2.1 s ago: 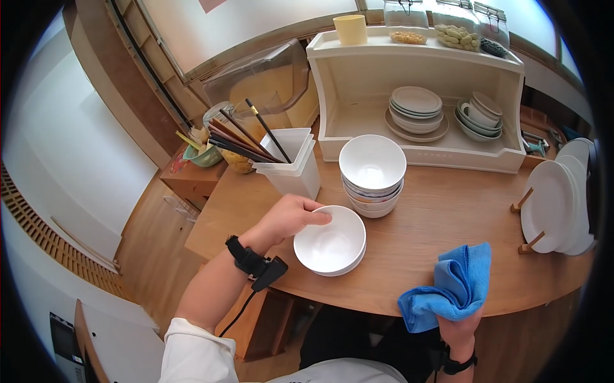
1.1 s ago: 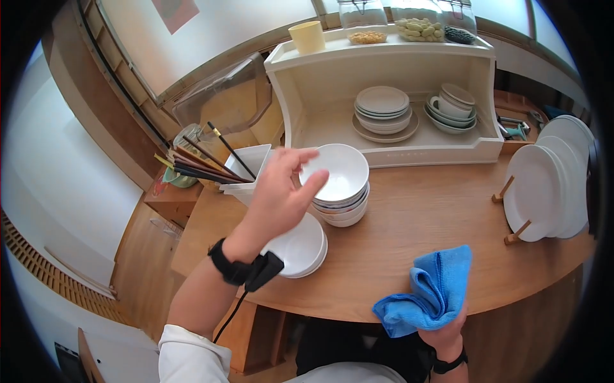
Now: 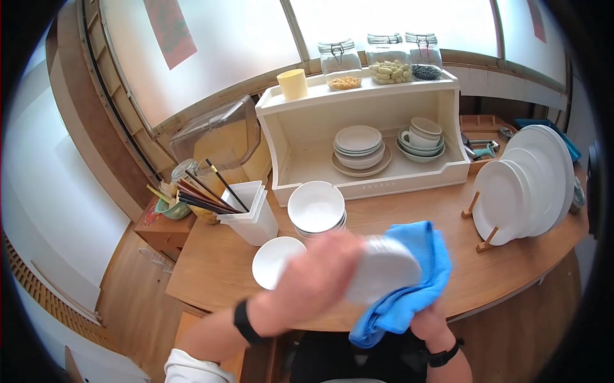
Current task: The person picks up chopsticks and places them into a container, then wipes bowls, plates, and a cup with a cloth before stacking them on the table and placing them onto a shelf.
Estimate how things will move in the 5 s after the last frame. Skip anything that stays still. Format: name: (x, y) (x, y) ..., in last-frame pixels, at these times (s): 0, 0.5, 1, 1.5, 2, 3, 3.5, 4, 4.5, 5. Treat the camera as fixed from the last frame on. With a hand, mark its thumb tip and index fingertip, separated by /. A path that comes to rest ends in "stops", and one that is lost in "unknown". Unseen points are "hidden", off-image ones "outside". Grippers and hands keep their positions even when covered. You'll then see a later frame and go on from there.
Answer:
blue cloth: (413, 282) hidden hidden hidden hidden (410, 286) (419, 303) (408, 312) (370, 307) (360, 367)
white bowl with gray flowers: (382, 268) (400, 327) (386, 335) (390, 336) (385, 333) (373, 340) (367, 342) (334, 299) (342, 307) (361, 329)
left hand: (347, 259)/(362, 244) (391, 356)/(397, 342) (373, 358)/(373, 333) (367, 368)/(369, 351) (364, 365)/(365, 342) (366, 363)/(361, 345) (364, 361)/(360, 337) (305, 288)/(328, 276) (335, 320)/(327, 288) (350, 353)/(347, 305)

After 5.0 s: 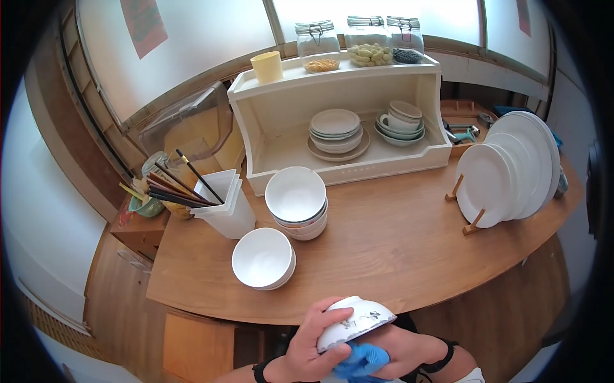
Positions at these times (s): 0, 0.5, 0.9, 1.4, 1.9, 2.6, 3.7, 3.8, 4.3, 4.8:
blue cloth: (361, 362) (381, 297) (362, 293) (337, 301) (386, 290) (387, 288) (386, 289) (386, 289) (384, 287) (387, 254)
white bowl with gray flowers: (357, 323) (356, 346) (386, 341) (350, 342) (233, 259) (257, 254) stops
white bowl with blue pattern: (296, 194) (296, 194) (296, 194) (296, 194) (296, 194) (296, 194) (296, 194) (296, 194) (294, 186) (377, 318)
left hand: (350, 350)/(340, 299) (355, 361)/(355, 331) (378, 374)/(372, 357) (333, 373)/(328, 348) (210, 249)/(211, 235) (239, 242)/(240, 228) (274, 189)/(264, 172) (275, 187)/(263, 172) (268, 173)/(265, 166) (356, 343)/(369, 315)
right hand: (357, 376)/(341, 357) (360, 338)/(373, 303) (376, 324)/(374, 299) (346, 331)/(335, 306) (380, 307)/(390, 272) (377, 309)/(395, 280) (375, 308)/(391, 284) (377, 309)/(393, 283) (380, 305)/(398, 278) (377, 293)/(390, 262)

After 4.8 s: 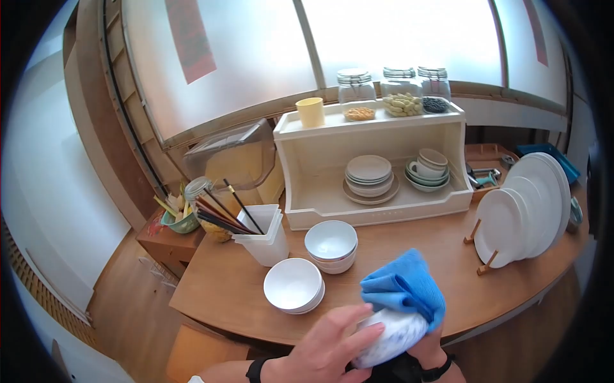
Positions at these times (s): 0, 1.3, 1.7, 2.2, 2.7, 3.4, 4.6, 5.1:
blue cloth: (405, 287) (363, 309) (419, 303) (415, 293) (412, 300) (353, 326) (392, 355) (401, 342)
white bowl with blue pattern: (391, 337) (394, 343) (394, 347) (390, 342) (380, 347) (387, 361) (357, 331) (360, 335)
left hand: (371, 356)/(385, 330) (380, 374)/(384, 352) (379, 378)/(385, 359) (380, 363)/(384, 344) (369, 365)/(372, 351) outside/(372, 367) (331, 321)/(334, 300) (337, 319)/(351, 304)
right hand: (393, 320)/(407, 294) (368, 275)/(371, 249) (346, 269)/(346, 244) (384, 311)/(382, 292) (392, 318)/(385, 303) (387, 330)/(376, 311) (376, 362)/(385, 320) (374, 366)/(389, 336)

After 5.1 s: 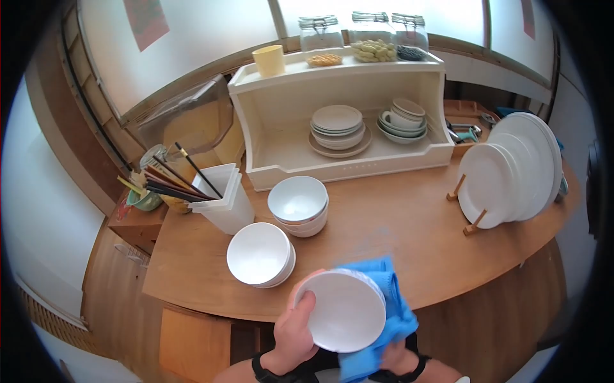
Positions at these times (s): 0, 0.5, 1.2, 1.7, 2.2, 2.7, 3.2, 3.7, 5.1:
blue cloth: (389, 316) (404, 294) (367, 348) (429, 327) (360, 298) (345, 296) (387, 311) (393, 301) (268, 293)
white bowl with blue pattern: (341, 310) (349, 310) (348, 322) (339, 313) (388, 344) (382, 335) (248, 264) (252, 247) (245, 239)
left hand: (312, 294)/(326, 275) (329, 304)/(336, 278) (363, 369)/(337, 309) (336, 333)/(327, 285) outside/(388, 357) (373, 360)/(359, 331) (217, 253)/(220, 237) (232, 237)/(238, 231) (208, 242)/(243, 227)
right hand: (361, 345)/(374, 310) (386, 330)/(395, 307) (344, 354)/(345, 323) (423, 359)/(399, 336) (372, 320)/(368, 300) (377, 328)/(385, 295) (383, 330)/(393, 290) (385, 321)/(399, 284) (272, 305)/(263, 275)

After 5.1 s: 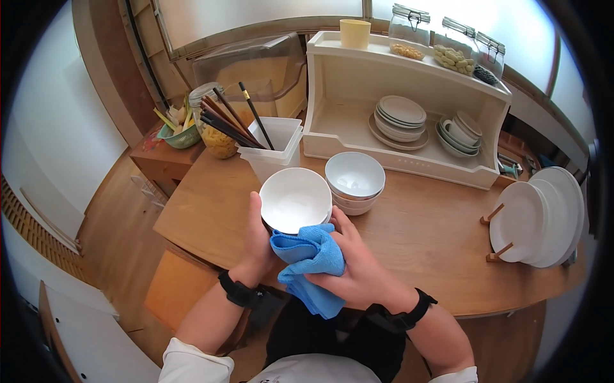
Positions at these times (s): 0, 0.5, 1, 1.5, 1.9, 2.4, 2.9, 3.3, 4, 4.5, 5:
blue cloth: (311, 263) (416, 193) (377, 159) (446, 199) (463, 217) (475, 247) (437, 309) (384, 334) (399, 271) (453, 302) (432, 289)
bowl with orange and red motifs: (355, 176) (355, 176) (347, 180) (394, 197) (397, 204) (411, 280) (387, 308) (373, 293) (402, 317) (405, 322) (422, 330)
stack of white bowls: (354, 206) (354, 206) (358, 205) (398, 229) (398, 216) stops
left hand: (253, 193)/(293, 187) (343, 291)/(334, 252) (374, 221)/(336, 196) (386, 203)/(371, 195) (384, 203)/(386, 179) (392, 253)/(406, 224) (377, 297)/(393, 263) (372, 317)/(388, 281) (391, 350)/(408, 346) (391, 362)/(408, 339) (395, 378)/(411, 360)
right hand: (312, 277)/(311, 244) (434, 183)/(417, 175) (394, 143)/(377, 145) (468, 187)/(447, 179) (486, 207)/(465, 196) (503, 256)/(485, 240) (416, 342)/(444, 316) (367, 333)/(369, 299) (352, 287)/(377, 242) (437, 329)/(454, 293) (412, 323)/(433, 285)

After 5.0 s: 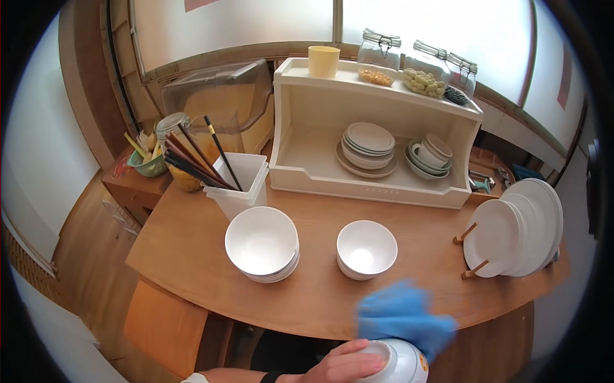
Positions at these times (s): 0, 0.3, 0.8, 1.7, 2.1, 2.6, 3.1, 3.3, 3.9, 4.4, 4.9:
blue cloth: (405, 318) (431, 335) (427, 333) (353, 312) (374, 316) (406, 327) (392, 348) (407, 336) (373, 340) (357, 341) (354, 343)
bowl with orange and red motifs: (393, 364) (377, 361) (378, 363) (373, 361) (387, 366) (345, 328) (339, 338) (345, 358) (230, 280) (242, 235) (253, 234)
left hand: outside outside outside outside/(354, 356) outside/(369, 366) (313, 310)/(335, 299) (315, 316)/(336, 309) (329, 330)/(346, 324) (188, 260)/(211, 242) (214, 223)/(228, 214) (225, 224)/(238, 214)
right hand: (388, 350)/(405, 314) (388, 352)/(404, 317) (409, 367)/(419, 340) (352, 375)/(363, 346) (341, 363)/(351, 333) (379, 362)/(386, 331) (388, 360)/(381, 328) (397, 361)/(384, 330) (366, 364)/(374, 327) (348, 364)/(357, 343) (338, 365)/(352, 338)

